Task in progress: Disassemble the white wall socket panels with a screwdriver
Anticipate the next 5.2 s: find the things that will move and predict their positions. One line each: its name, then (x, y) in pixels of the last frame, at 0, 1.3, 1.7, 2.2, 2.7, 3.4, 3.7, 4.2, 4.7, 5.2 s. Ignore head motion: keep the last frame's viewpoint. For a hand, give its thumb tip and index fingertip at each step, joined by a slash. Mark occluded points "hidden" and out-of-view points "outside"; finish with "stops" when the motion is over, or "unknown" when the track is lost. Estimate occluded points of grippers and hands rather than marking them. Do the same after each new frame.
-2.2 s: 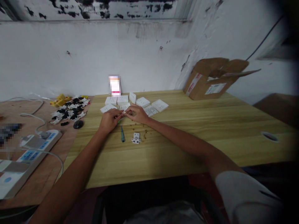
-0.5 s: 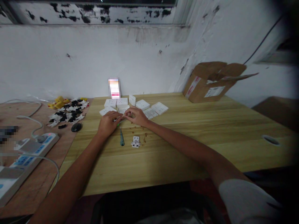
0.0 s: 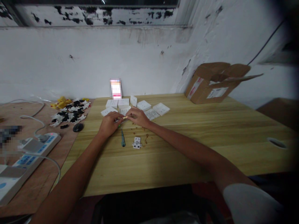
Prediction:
right hand: (127, 117)/(127, 117) (127, 116)/(127, 115) (127, 116)/(128, 114) (127, 116)/(129, 115) (126, 118)/(129, 116) (126, 117)/(128, 115) (126, 118)/(128, 115) (118, 91)/(115, 90) (123, 87)/(120, 87) (132, 120)/(130, 117)

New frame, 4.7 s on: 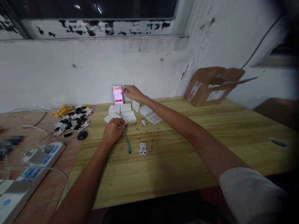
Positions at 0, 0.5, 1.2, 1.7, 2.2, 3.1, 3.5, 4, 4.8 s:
right hand: (126, 93)/(122, 93) (136, 126)/(134, 122) (136, 125)/(135, 123) (135, 126)/(135, 124) (136, 127)/(136, 125) (136, 127)/(136, 125) (136, 126)/(136, 124) (136, 126)/(136, 123) (140, 122)/(137, 121)

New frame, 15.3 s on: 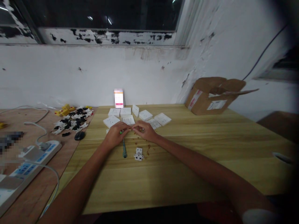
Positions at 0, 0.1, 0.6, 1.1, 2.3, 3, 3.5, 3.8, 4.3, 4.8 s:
right hand: (134, 129)/(132, 128) (134, 129)/(132, 129) (133, 130)/(132, 129) (133, 131)/(132, 130) (134, 131)/(135, 131) (133, 130)/(131, 125) (133, 130)/(132, 121) (133, 130)/(132, 121) (133, 130)/(130, 124) (133, 130)/(131, 124)

